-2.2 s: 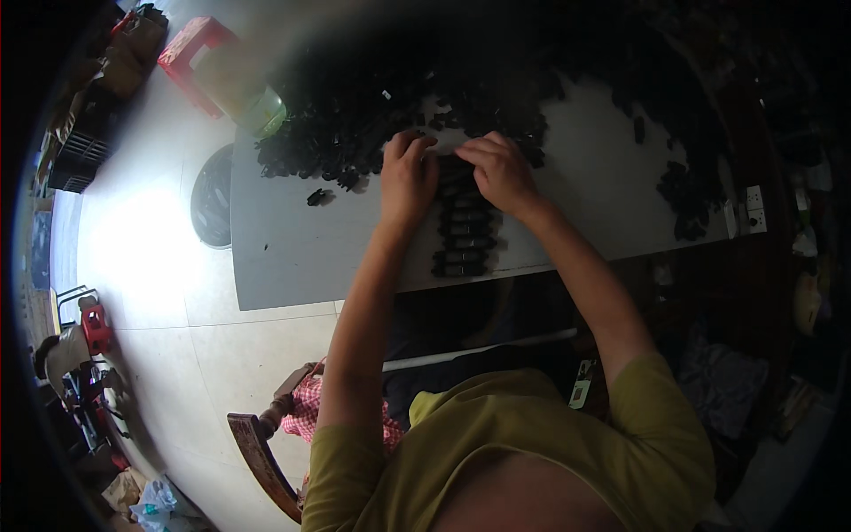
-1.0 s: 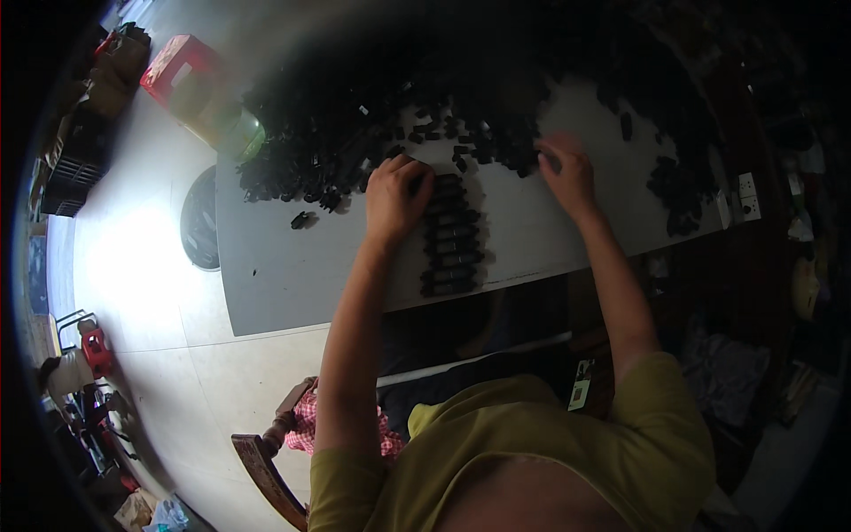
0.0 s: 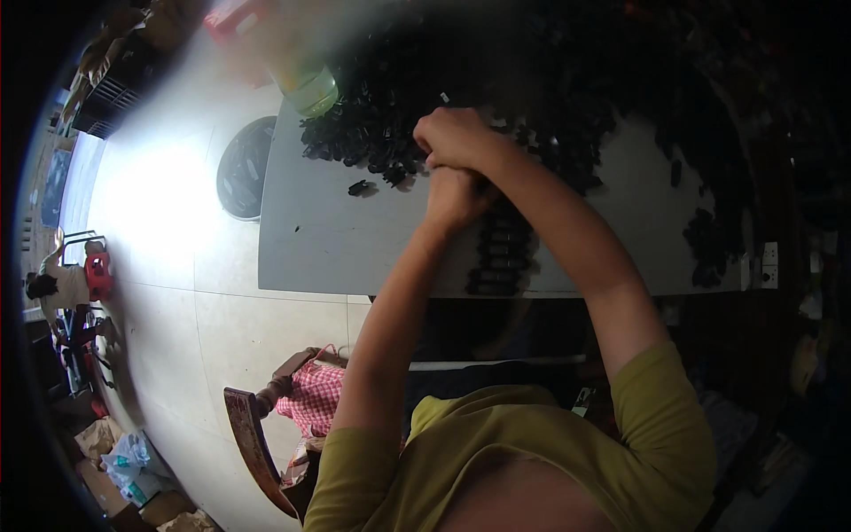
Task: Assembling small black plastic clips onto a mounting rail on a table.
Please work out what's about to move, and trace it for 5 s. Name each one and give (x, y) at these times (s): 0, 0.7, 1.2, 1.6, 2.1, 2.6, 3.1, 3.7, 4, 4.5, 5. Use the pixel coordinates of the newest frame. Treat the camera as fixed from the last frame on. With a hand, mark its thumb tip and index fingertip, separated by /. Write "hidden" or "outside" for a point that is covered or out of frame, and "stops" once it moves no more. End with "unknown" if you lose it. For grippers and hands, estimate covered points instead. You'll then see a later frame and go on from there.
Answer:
row of black plastic clips: (503, 241) (503, 241) (503, 241) (503, 241) (502, 240) (502, 239) (502, 242) (504, 234) (502, 253) (496, 250) (486, 250)
left hand: (490, 181)/(486, 169) (495, 182)/(493, 176) (494, 180)/(492, 172) (488, 159)/(488, 151) (494, 177)/(491, 171) (493, 177)/(491, 172) (493, 176)/(492, 172) (526, 276)/(513, 226) (487, 302)/(526, 266) (504, 286)/(517, 227) (530, 305)/(545, 262)
right hand: (432, 161)/(433, 150) (473, 146)/(470, 136) (499, 145)/(498, 135) (496, 162)/(496, 152) (513, 177)/(513, 171) (510, 176)/(511, 171) (505, 178)/(506, 175) (518, 187)/(521, 186) (545, 239)/(556, 240) (533, 271)/(545, 233) (567, 191)/(578, 189)

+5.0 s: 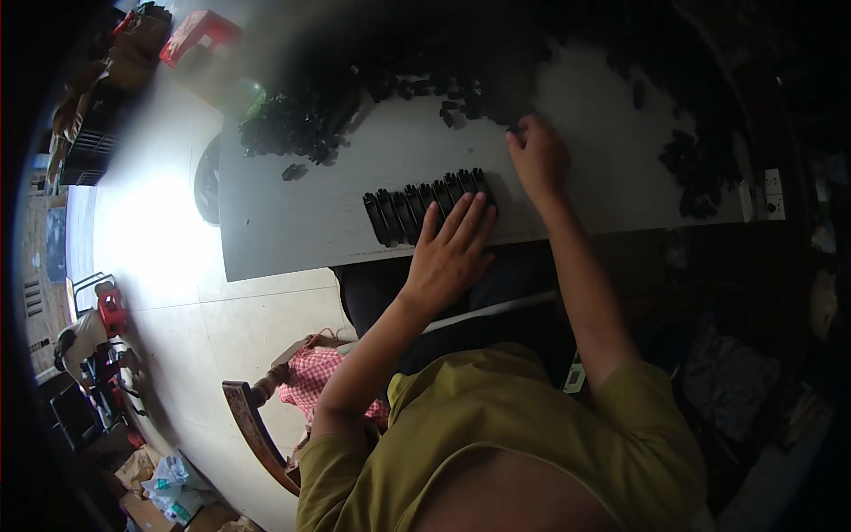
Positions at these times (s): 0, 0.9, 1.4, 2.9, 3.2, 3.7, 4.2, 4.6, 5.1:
right hand: (512, 132)/(525, 127) (494, 175)/(487, 164) (497, 169)/(484, 158) (477, 174)/(476, 169) (481, 178)/(477, 170) (493, 126)/(485, 117) (487, 122)/(487, 113) (470, 178)/(466, 172) (471, 181)/(467, 172)

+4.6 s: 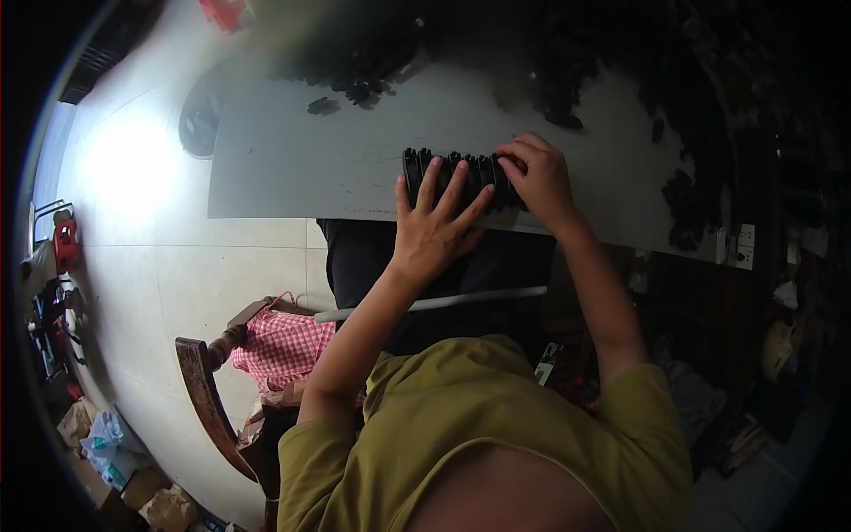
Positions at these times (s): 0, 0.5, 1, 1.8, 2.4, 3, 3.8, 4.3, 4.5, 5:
right hand: (502, 162)/(500, 155) (503, 165)/(503, 156) (513, 174)/(503, 167) (525, 122)/(528, 116) (490, 170)/(490, 162) (496, 175)/(487, 172) (503, 86)/(501, 80) (483, 156)/(484, 149) (480, 162)/(482, 155) (477, 171)/(476, 168)

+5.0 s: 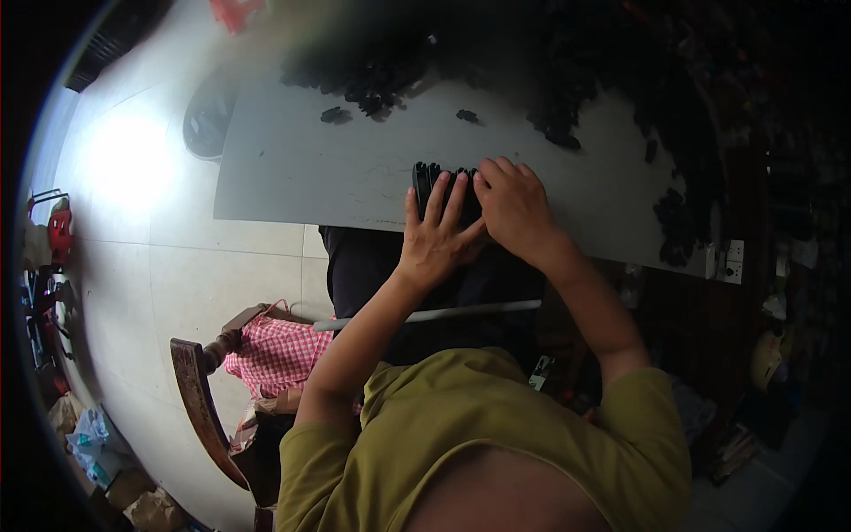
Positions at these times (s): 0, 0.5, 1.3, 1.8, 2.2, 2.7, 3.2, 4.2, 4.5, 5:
tiny black plastic insert: hidden hidden hidden hidden hidden (472, 149) (454, 177) hidden hidden hidden
tiny black plastic insert: hidden hidden hidden hidden hidden hidden hidden (491, 98) (484, 106) (492, 120)
left hand: (478, 239)/(494, 204) (479, 244)/(504, 203) (476, 263)/(490, 235) (457, 238)/(470, 207) (453, 238)/(468, 207) (441, 235)/(455, 202) stops
right hand: (482, 186)/(480, 184) (489, 107)/(491, 100) (480, 173)/(479, 165) (474, 193)/(470, 185) (469, 81)/(475, 74) (477, 151)/(478, 141) (463, 183)/(465, 179) (491, 101)/(487, 89) (498, 106)/(497, 97) (489, 107)/(493, 104)

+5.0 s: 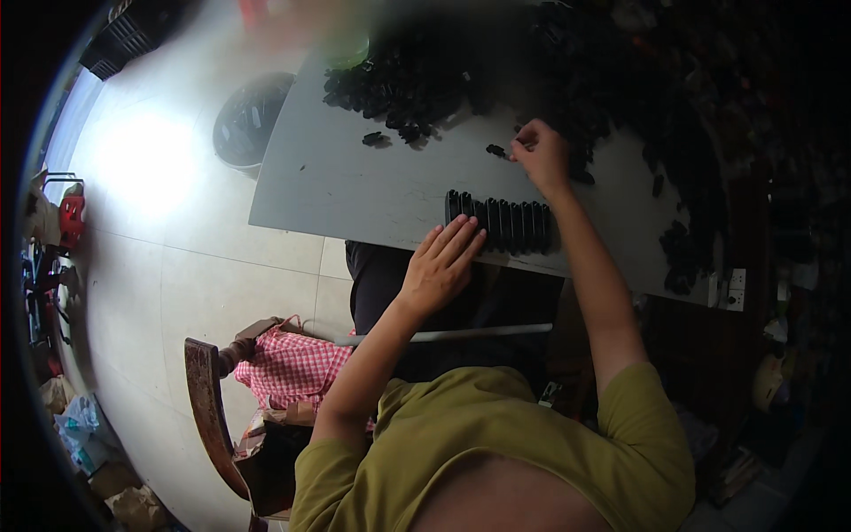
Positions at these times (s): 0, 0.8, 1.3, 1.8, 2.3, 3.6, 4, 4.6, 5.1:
long white rod: (449, 334) (449, 334) (449, 334) (449, 334) (449, 334) hidden (443, 335) (558, 304) (580, 296)
small black plastic piece: (496, 150) (496, 150) (496, 150) (496, 150) (496, 150) (496, 150) (496, 150) (504, 145) (518, 146)
right hand: (511, 142)/(515, 139) (472, 205)/(474, 198) (474, 211)/(477, 206) (480, 209)/(482, 208) (520, 136)/(518, 130) (459, 218)/(459, 208) (478, 332)/(478, 323) (569, 345)/(550, 347) (574, 315)/(578, 283)

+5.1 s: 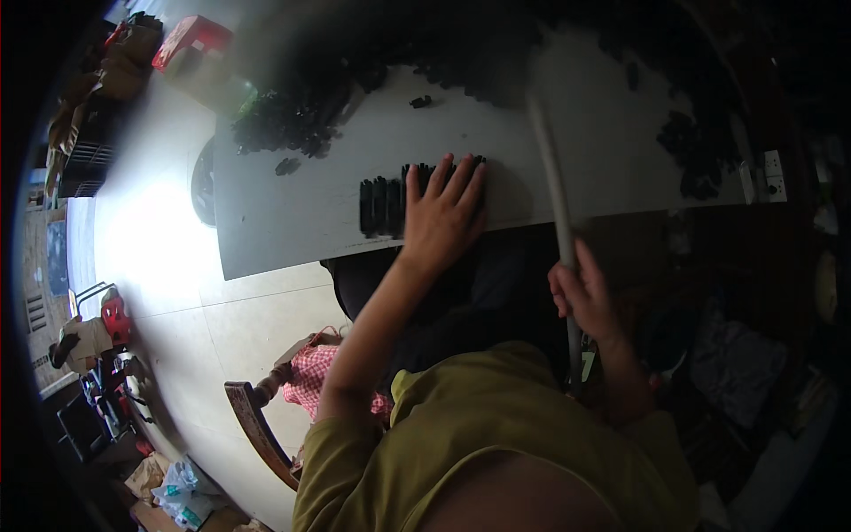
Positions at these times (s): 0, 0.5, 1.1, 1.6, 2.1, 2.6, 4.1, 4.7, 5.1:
row of black plastic clips: (422, 201) (407, 201) (400, 201) (392, 201) (384, 200) (373, 200) (361, 198) (359, 201) (352, 200)
long white rod: (565, 239) (533, 243) (526, 252) (524, 252) (516, 250) (511, 272) (507, 255) (510, 263) (497, 274)
left hand: (481, 209)/(481, 165) (462, 218)/(473, 195) (453, 213)/(446, 196) (461, 230)/(455, 223) (445, 218)/(439, 200) (446, 221)/(440, 205) (425, 217)/(414, 204) (404, 208)/(393, 192) (423, 221)/(414, 206)
right hand: (557, 267)/(557, 226) (537, 272)/(532, 225) (531, 278)/(527, 229) (528, 275)/(526, 227) (526, 281)/(526, 233) (512, 296)/(504, 249) (513, 289)/(511, 239) (515, 283)/(510, 232) (497, 286)/(487, 240)

